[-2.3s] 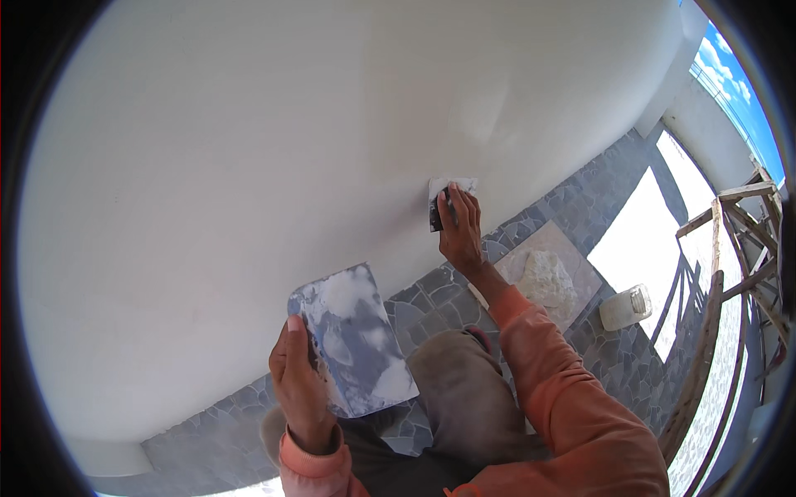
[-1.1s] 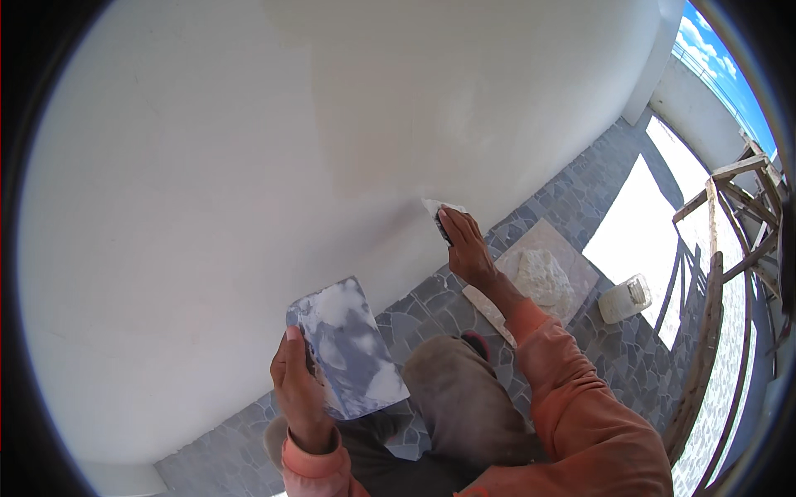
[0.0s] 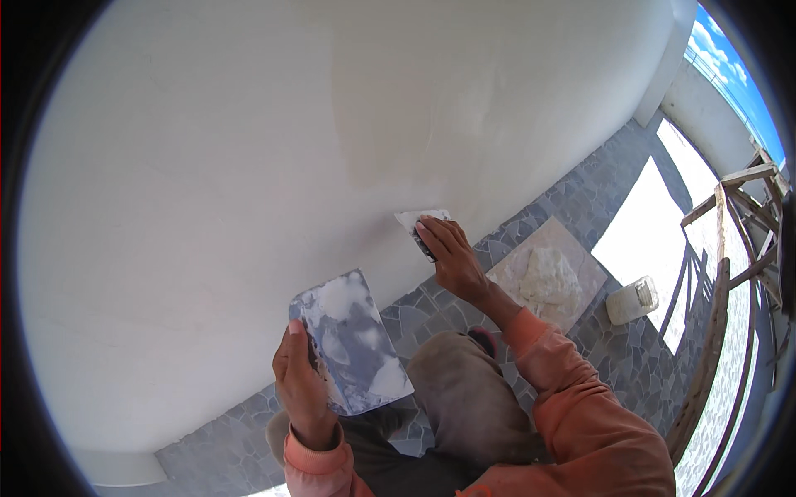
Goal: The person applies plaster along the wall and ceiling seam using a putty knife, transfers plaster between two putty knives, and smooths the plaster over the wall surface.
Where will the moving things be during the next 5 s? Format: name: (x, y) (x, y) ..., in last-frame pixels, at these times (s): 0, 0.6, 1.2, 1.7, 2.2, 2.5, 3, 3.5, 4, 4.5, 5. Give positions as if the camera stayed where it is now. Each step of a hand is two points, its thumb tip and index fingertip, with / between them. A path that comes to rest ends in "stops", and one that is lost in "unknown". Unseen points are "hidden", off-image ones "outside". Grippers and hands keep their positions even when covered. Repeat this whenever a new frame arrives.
small black-handled putty knife: (425, 231) (458, 88) (419, 203) (429, 57) (395, 215) (429, 112) (398, 84) (405, 187) (431, 75) (471, 38) (395, 155)
right hand: (440, 244)/(423, 219) (469, 112)/(442, 76) (434, 223)/(412, 191) (449, 89)/(426, 44) (403, 229)/(384, 204) (457, 161)/(426, 101) (392, 110)/(377, 69) (420, 199)/(406, 164) (443, 109)/(435, 61) (475, 88)/(467, 34) (409, 169)/(381, 140)

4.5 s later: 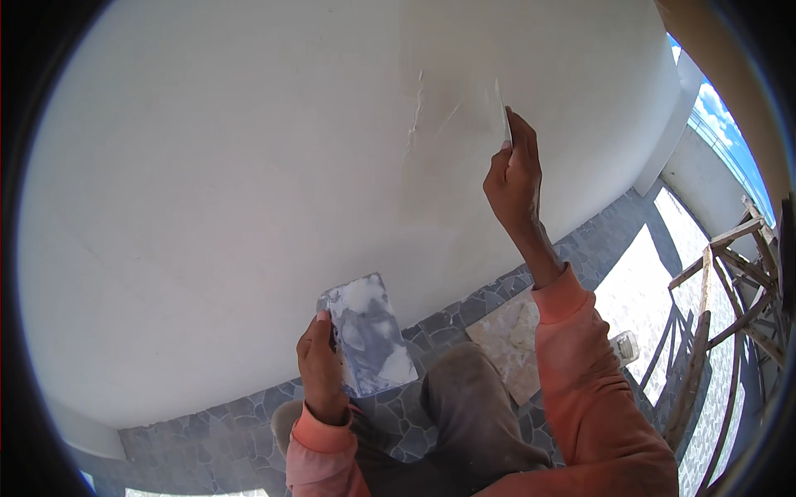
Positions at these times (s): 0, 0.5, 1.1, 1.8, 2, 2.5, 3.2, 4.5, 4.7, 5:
small black-handled putty knife: (504, 117) (434, 197) (447, 109) (522, 103) (542, 93) (493, 109) (502, 132) (511, 81) (480, 115) (562, 79)
right hand: (500, 155)/(501, 114) (441, 210)/(426, 183) (462, 142)/(453, 101) (524, 138)/(524, 98) (546, 116)/(541, 85) (493, 142)/(498, 99) (502, 164)/(509, 126) (509, 111)/(516, 76) (501, 141)/(492, 102) (556, 96)/(557, 79)

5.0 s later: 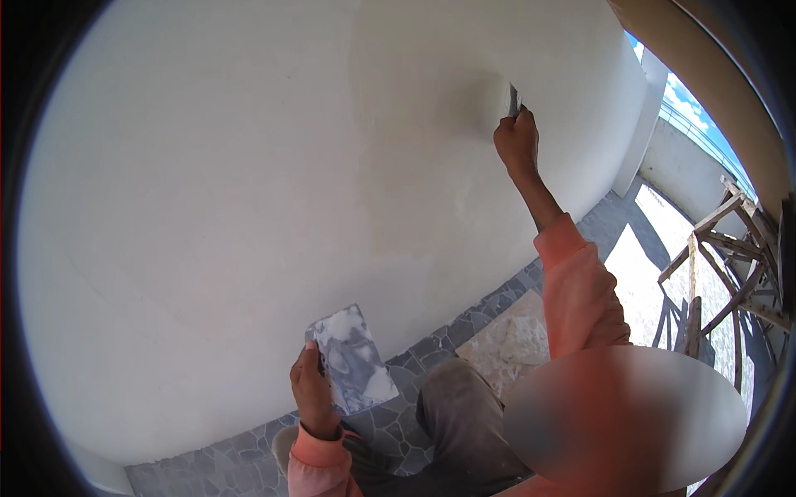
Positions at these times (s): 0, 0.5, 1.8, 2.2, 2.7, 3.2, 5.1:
small black-handled putty knife: (514, 102) (454, 140) (498, 116) (436, 159) (511, 157) (441, 200) (435, 341)
left hand: (310, 343)/(330, 351) (307, 343)/(333, 343) (309, 344)/(329, 353) (310, 340)/(334, 347) (310, 344)/(333, 343) (309, 342)/(333, 342) (329, 338)/(349, 327)
right hand: (509, 119)/(510, 102) (473, 165)/(458, 131) (497, 139)/(493, 112) (445, 185)/(438, 148) (503, 172)/(504, 158) (449, 225)/(445, 189) (446, 356)/(427, 333)

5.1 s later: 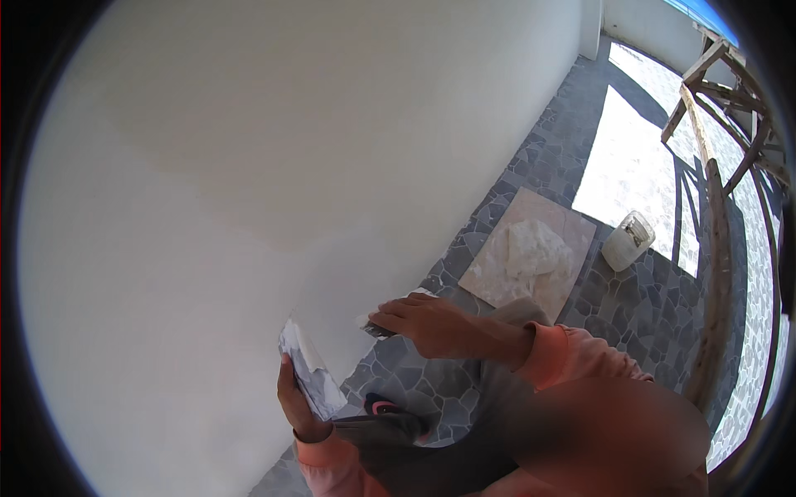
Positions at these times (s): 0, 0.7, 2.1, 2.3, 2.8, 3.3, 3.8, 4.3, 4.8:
wide gray metal scraper blade: (311, 369) (287, 362) (317, 310) (320, 309) (321, 305) (323, 304) (313, 314) (104, 244) (70, 254)
small black-handled putty knife: (388, 318) (348, 326) (388, 279) (378, 274) (378, 267) (371, 266) (375, 260) (81, 191) (60, 228)
left hand: (284, 356)/(303, 333) (255, 351)/(272, 331) (283, 303)/(299, 298) (283, 303)/(299, 295) (285, 301)/(299, 291) (288, 298)/(301, 291) (274, 302)/(289, 292) (66, 239)/(90, 216) (41, 251)/(61, 243)
right hand: (408, 329)/(375, 314) (377, 338)/(348, 320) (399, 287)/(380, 271) (398, 284)/(379, 268) (398, 278)/(381, 260) (389, 277)/(372, 259) (394, 273)/(359, 252) (137, 159)/(47, 200) (75, 198)/(48, 232)

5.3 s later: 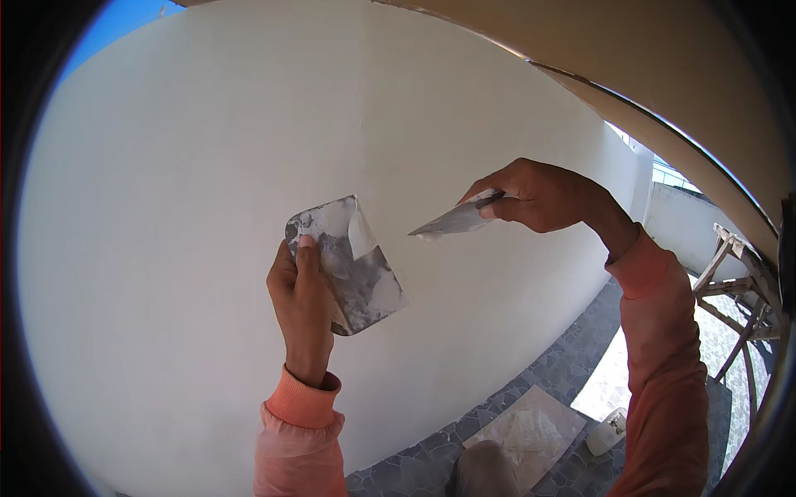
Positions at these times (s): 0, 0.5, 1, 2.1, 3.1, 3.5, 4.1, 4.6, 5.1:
wide gray metal scraper blade: (345, 263) (415, 395) (425, 414) (424, 401) stops
small black-handled putty knife: (459, 217) (474, 42) (475, 33) (474, 35) (498, 40) (490, 47) (495, 44) (491, 61) (507, 52)
left hand: (303, 236)/(324, 244) (393, 377)/(404, 372) (408, 402)/(419, 403) (407, 387)/(416, 392) stops
right hand: (488, 207)/(464, 197) (492, 55)/(481, 38) (492, 44)/(478, 29) (487, 47)/(472, 30) (511, 54)/(497, 38) (504, 66)/(489, 43) (509, 58)/(496, 42) (504, 72)/(488, 56) (512, 63)/(503, 45)

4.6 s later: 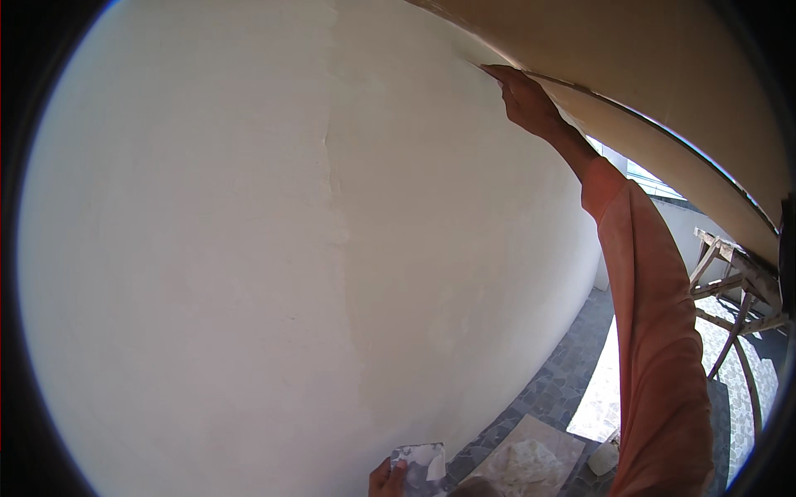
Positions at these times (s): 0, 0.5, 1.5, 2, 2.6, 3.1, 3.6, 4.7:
wide gray metal scraper blade: (419, 472) (419, 471) (426, 474) (420, 473) (426, 480) (429, 488) (426, 490) (400, 486)
small black-handled putty knife: (488, 68) (504, 59) (498, 85) (510, 84) (459, 45) (474, 39) (437, 73) (427, 196)
left hand: (399, 462)/(407, 455) (399, 461)/(408, 454) (406, 463)/(414, 456) (399, 463)/(409, 457) (405, 467)/(416, 461) (405, 474)/(415, 466) (402, 475)/(412, 465) (371, 470)/(384, 461)
right hand: (503, 82)/(484, 62) (510, 72)/(499, 50) (518, 102)/(501, 78) (502, 82)/(508, 78) (461, 65)/(458, 58) (482, 57)/(472, 42) (460, 104)/(439, 64) (456, 215)/(435, 187)

